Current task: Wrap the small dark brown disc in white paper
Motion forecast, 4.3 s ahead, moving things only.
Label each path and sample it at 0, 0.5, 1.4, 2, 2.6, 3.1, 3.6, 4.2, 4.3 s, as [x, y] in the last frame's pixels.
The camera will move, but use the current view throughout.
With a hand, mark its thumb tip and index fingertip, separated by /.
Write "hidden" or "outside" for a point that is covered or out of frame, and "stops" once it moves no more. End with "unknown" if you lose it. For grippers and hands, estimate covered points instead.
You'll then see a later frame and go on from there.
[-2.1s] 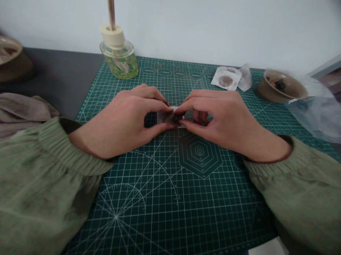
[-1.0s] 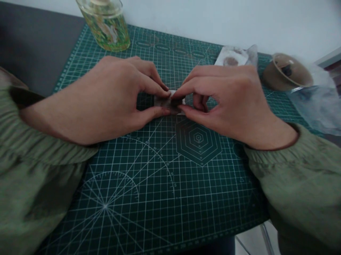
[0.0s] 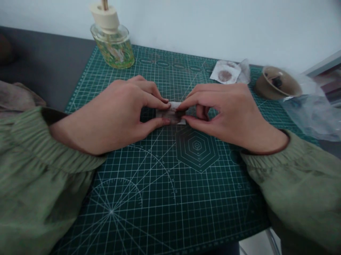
small dark brown disc: [176, 115] [175, 115] [189, 85] [208, 108] hidden hidden [210, 127] [206, 123] [203, 126]
left hand: [169, 119]/[171, 110] [170, 121]/[171, 113] [179, 93]/[179, 89] unknown
right hand: [180, 112]/[172, 114] [180, 113]/[172, 117] [185, 109]/[184, 84] unknown

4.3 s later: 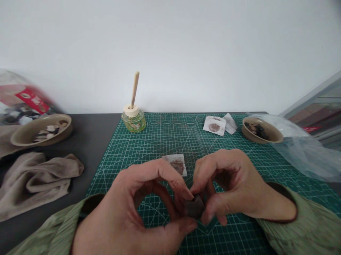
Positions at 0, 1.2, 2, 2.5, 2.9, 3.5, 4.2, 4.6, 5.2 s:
small dark brown disc: [194, 207] [191, 200] [185, 183] [186, 180] stops
left hand: [193, 218]/[190, 208] [186, 205]/[188, 202] [183, 187]/[182, 185] [183, 185]/[185, 181] [186, 187]/[186, 180] [188, 185]/[183, 178] [187, 186]/[181, 181] [189, 185]/[181, 177] [190, 190]/[181, 179]
right hand: [202, 215]/[185, 196] [198, 219]/[184, 190] [184, 190]/[186, 180] [181, 187]/[188, 186] [183, 187]/[189, 187] [183, 187]/[189, 174] [183, 184]/[189, 175] stops

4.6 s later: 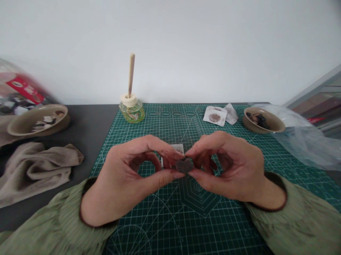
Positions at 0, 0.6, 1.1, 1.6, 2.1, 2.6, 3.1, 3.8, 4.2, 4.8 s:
small dark brown disc: [184, 166] [185, 166] [184, 167] [183, 168] [183, 168] [184, 167] [184, 166] [183, 162] [182, 162] [179, 154]
left hand: [187, 170]/[178, 163] [188, 176]/[178, 165] [185, 174]/[179, 167] [186, 175]/[182, 169] [185, 174]/[181, 168] [187, 174]/[180, 169] [194, 171]/[178, 167] [186, 166]/[176, 163] [185, 167]/[178, 164] [183, 162]/[179, 155]
right hand: [181, 171]/[187, 162] [180, 169]/[186, 162] [180, 172]/[186, 163] [179, 174]/[185, 163] [179, 172]/[185, 163] [179, 172]/[186, 163] [179, 171]/[185, 163] [178, 170]/[184, 159] [178, 169]/[185, 159] [175, 166]/[179, 153]

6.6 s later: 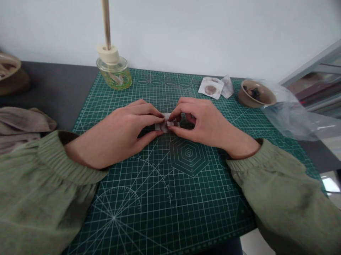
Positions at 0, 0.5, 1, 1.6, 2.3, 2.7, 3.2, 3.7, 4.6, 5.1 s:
small dark brown disc: [166, 125] [166, 123] [165, 124] [167, 124] [168, 115] [168, 115] [168, 115] [167, 121] [167, 124] [168, 124]
left hand: [163, 130]/[168, 126] [162, 130]/[168, 126] [162, 130]/[167, 126] [160, 134]/[165, 127] [167, 112]/[167, 123] [168, 110]/[166, 123] [168, 112]/[168, 122] [159, 124]/[163, 120] [161, 128]/[165, 126] [162, 128]/[166, 127]
right hand: [169, 126]/[169, 124] [169, 125]/[169, 124] [170, 126]/[169, 123] [169, 124]/[170, 124] [174, 118]/[167, 112] [172, 119]/[169, 112] [176, 113]/[168, 109] [170, 121]/[165, 118] [172, 125]/[167, 125] [175, 124]/[169, 126]

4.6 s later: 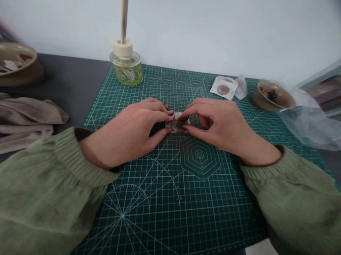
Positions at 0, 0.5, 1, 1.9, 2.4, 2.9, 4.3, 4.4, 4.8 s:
small dark brown disc: [177, 123] [179, 124] [181, 125] [178, 124] [176, 123] [177, 124] [176, 124] [174, 119] [185, 111]
left hand: [172, 127]/[175, 125] [173, 128]/[176, 127] [172, 128]/[176, 126] [172, 128]/[175, 125] [170, 128]/[176, 124] [171, 127]/[176, 124] [170, 128]/[175, 125] [171, 127]/[175, 121] [183, 115]/[184, 114]
right hand: [182, 125]/[178, 125] [186, 124]/[179, 126] [186, 125]/[179, 126] [185, 120]/[175, 121] [185, 124]/[177, 122] [183, 125]/[176, 123] [181, 124]/[175, 124] [177, 123]/[174, 120] [176, 125]/[183, 111]

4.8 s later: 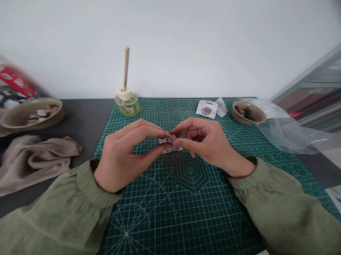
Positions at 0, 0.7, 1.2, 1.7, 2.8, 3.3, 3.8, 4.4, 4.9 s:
small dark brown disc: [171, 139] [172, 142] [171, 140] [172, 143] stops
left hand: [169, 142]/[169, 141] [166, 144]/[170, 142] [166, 143]/[169, 138] [166, 149]/[172, 142] [169, 150]/[171, 142] stops
right hand: [164, 151]/[171, 138] [168, 155]/[171, 140] [169, 144]/[169, 138] [177, 142]/[170, 142] [176, 144]/[172, 146] stops

